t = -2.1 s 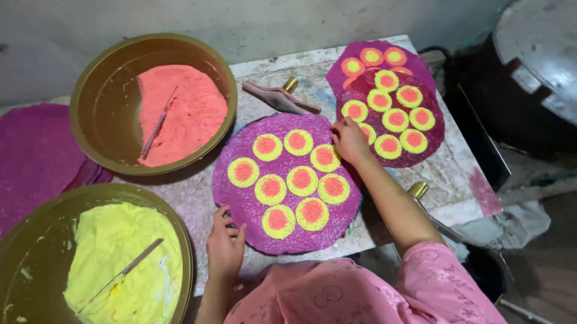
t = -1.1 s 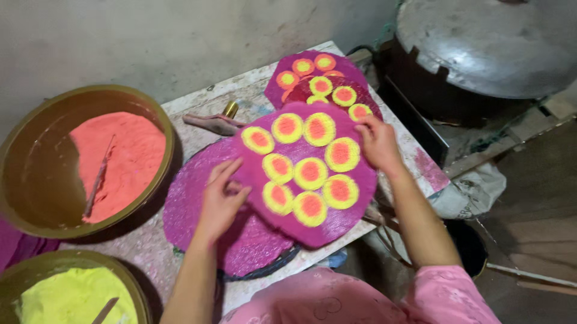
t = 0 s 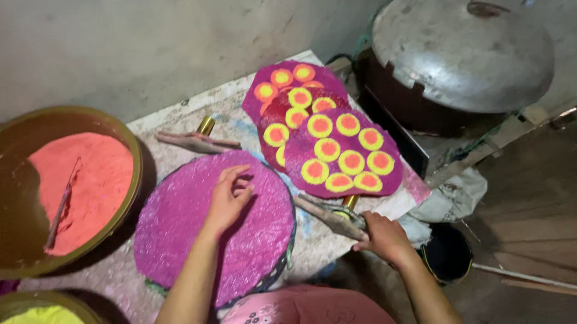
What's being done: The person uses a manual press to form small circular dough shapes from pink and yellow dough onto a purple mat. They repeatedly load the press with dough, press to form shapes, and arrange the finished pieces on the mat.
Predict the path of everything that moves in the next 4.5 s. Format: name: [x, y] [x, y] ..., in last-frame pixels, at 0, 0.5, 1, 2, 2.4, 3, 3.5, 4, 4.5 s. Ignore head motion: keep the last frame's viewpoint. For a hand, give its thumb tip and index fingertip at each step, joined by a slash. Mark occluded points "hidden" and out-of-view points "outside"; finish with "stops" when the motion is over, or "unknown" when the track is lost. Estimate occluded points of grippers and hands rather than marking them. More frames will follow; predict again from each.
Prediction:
wooden press with brass barrel for yellow dough: [335, 216] [345, 223] [226, 199] [185, 104] stops
wooden press with brass barrel and white plunger for pink dough: [198, 141] [198, 141] [198, 141] [198, 141] [192, 132] [158, 218] outside outside outside
white plastic ring: hidden hidden [179, 309] [203, 258] [199, 239] [190, 245] stops
thin knife with pink dough on it: [62, 204] [62, 204] [62, 204] [62, 204] [62, 204] [62, 204] [62, 204] [62, 204] [53, 194]
left hand: [253, 188]/[251, 165] [182, 266]/[176, 245] outside/[160, 322] [188, 263]/[183, 263] [182, 245]/[178, 242] [127, 300]/[73, 269] outside outside outside
right hand: [356, 246]/[363, 217] [386, 263]/[385, 250] [269, 213]/[257, 216] [202, 112]/[196, 89] [206, 141]/[209, 123] [213, 223]/[204, 217] outside [78, 253]/[59, 255] [4, 213]/[2, 204]

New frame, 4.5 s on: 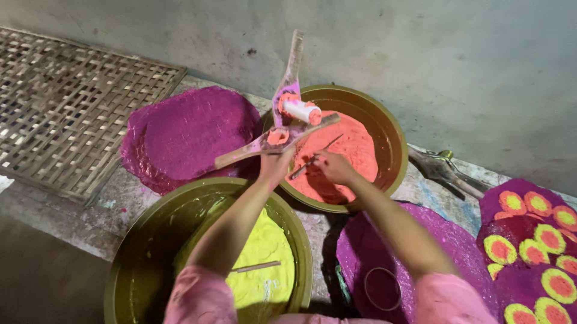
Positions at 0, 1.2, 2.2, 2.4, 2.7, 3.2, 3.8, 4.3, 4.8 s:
wooden press with brass barrel and white plunger for pink dough: [283, 124] [282, 133] [328, 181] [319, 193] [296, 196] [302, 174] [294, 181] [282, 163] [297, 154]
thin knife with pink dough on it: [315, 157] [321, 167] [369, 189] [331, 210] [339, 208] [344, 177] [341, 191] [343, 174] [337, 174]
left hand: [296, 140]/[295, 143] [296, 142]/[287, 135] [327, 194]/[325, 166] [332, 210]/[331, 193] [310, 214]/[313, 206] [306, 188]/[303, 164] [299, 190]/[297, 159] [301, 175]/[301, 169] [312, 171]/[297, 134]
right hand: [306, 156]/[304, 148] [329, 169]/[325, 167] [384, 189]/[382, 192] [356, 218]/[350, 207] [404, 224]/[383, 208] [406, 207]/[396, 191] [390, 207]/[376, 197] [368, 196]/[355, 172] [348, 193]/[342, 179]

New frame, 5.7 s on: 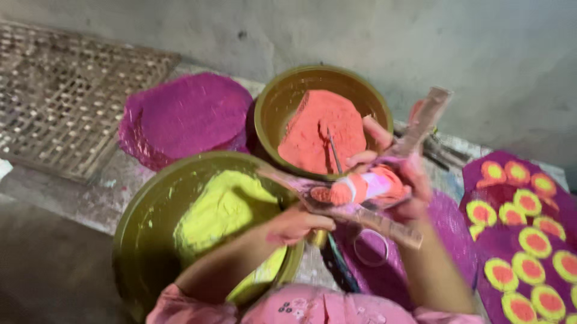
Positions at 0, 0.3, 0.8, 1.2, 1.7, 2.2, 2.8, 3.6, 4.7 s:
wooden press with brass barrel and white plunger for pink dough: [352, 193] [358, 256] [417, 246] [460, 277] [520, 291] [419, 300] [402, 264] [397, 262] [515, 289]
left hand: [335, 224]/[349, 201] [348, 262]/[336, 242] [410, 264]/[419, 246] [372, 177]/[393, 170] [342, 244]/[321, 217] [363, 230]/[408, 214] [341, 207]/[348, 208] [342, 199]/[349, 205] [373, 276]/[358, 222]
right hand: [408, 162]/[415, 106] [398, 291]/[403, 286] [486, 302]/[432, 251] outside/[451, 294] outside/[487, 305] outside/[424, 321] [436, 286]/outside [421, 283]/[427, 317] outside/[494, 291]

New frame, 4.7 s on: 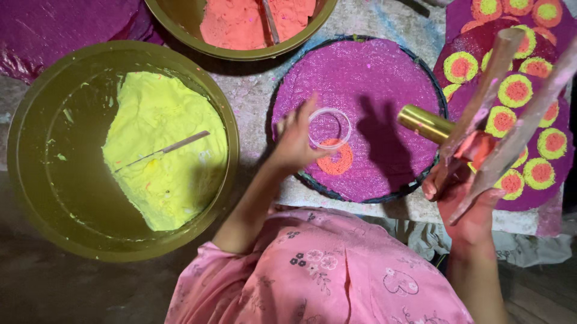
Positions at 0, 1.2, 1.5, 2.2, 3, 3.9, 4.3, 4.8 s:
wooden press with brass barrel and white plunger for pink dough: [473, 144] [484, 162] [460, 154] [338, 126] [335, 125] [479, 145] [451, 124] [339, 250]
white plastic ring: [329, 129] [332, 139] [336, 142] [332, 144] [332, 144] [336, 140] [328, 118] [319, 90]
left hand: [331, 156]/[310, 102] [316, 136]/[316, 118] [320, 139]/[321, 122] [254, 74]/[276, 88] [259, 71]/[276, 87] [332, 161]/[328, 104] [359, 135]/[372, 80] [315, 255]/[319, 243]
right hand: [510, 192]/[451, 150] [510, 214]/[448, 174] [490, 203]/[433, 178] [364, 142]/[382, 169] [357, 139]/[369, 151] [504, 192]/[446, 182] [445, 180]/[433, 174] [378, 273]/[355, 239]

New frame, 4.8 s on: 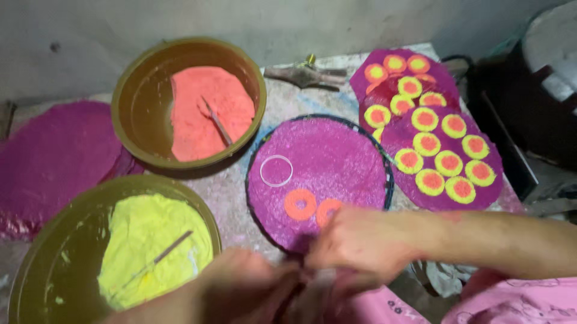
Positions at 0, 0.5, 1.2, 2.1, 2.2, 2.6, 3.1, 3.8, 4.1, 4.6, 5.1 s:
wooden press with brass barrel and white plunger for pink dough: [311, 293] [184, 238] [116, 120] [129, 124] [101, 120] [162, 139] [135, 148] [142, 143] [153, 153] [146, 171] [84, 145]
thin knife with pink dough on it: [217, 121] [217, 121] [215, 108] [232, 129] [236, 141] [197, 133] [193, 139] [203, 154] [219, 150] [211, 150] [208, 102]
left hand: [293, 305]/[297, 294] [150, 204]/[177, 198] [138, 132]/[138, 127] [143, 134]/[150, 140] [127, 130]/[129, 126] [175, 154]/[145, 121] [152, 160]/[142, 151] [160, 152]/[133, 130] [169, 176]/[121, 140] [167, 185]/[152, 154] [107, 162]/[101, 155]
right hand: [343, 300]/[318, 277] [312, 246]/[320, 223] [217, 113]/[221, 111] [231, 132]/[222, 123] [237, 142]/[229, 138] [194, 140]/[190, 138] [215, 144]/[201, 137] [204, 170]/[197, 157] [208, 150]/[204, 149] [218, 150]/[204, 144] [221, 118]/[204, 105]

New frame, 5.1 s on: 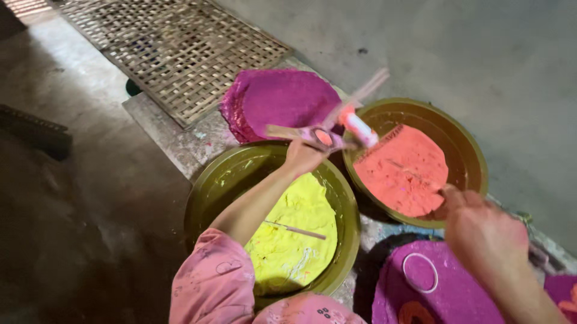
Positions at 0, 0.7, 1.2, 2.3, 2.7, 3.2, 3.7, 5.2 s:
wooden press with brass barrel and white plunger for pink dough: [332, 131] [427, 268] outside outside outside outside outside [441, 322]
white plastic ring: [420, 273] [420, 273] [420, 273] [420, 273] [397, 315] [392, 317] outside outside
thin knife with pink dough on it: [419, 176] [395, 184] stops
round dark tray lined with a purple mat: [451, 288] [451, 288] [451, 288] outside [438, 322] stops
left hand: [331, 151]/[329, 143] [404, 293]/[408, 268] outside [367, 302]/[366, 274] outside/[397, 292] [389, 306]/[386, 291] [386, 313]/[389, 298] [399, 245]/[404, 252]
right hand: [453, 216]/[446, 193] [501, 290]/[548, 243] outside outside outside outside outside outside

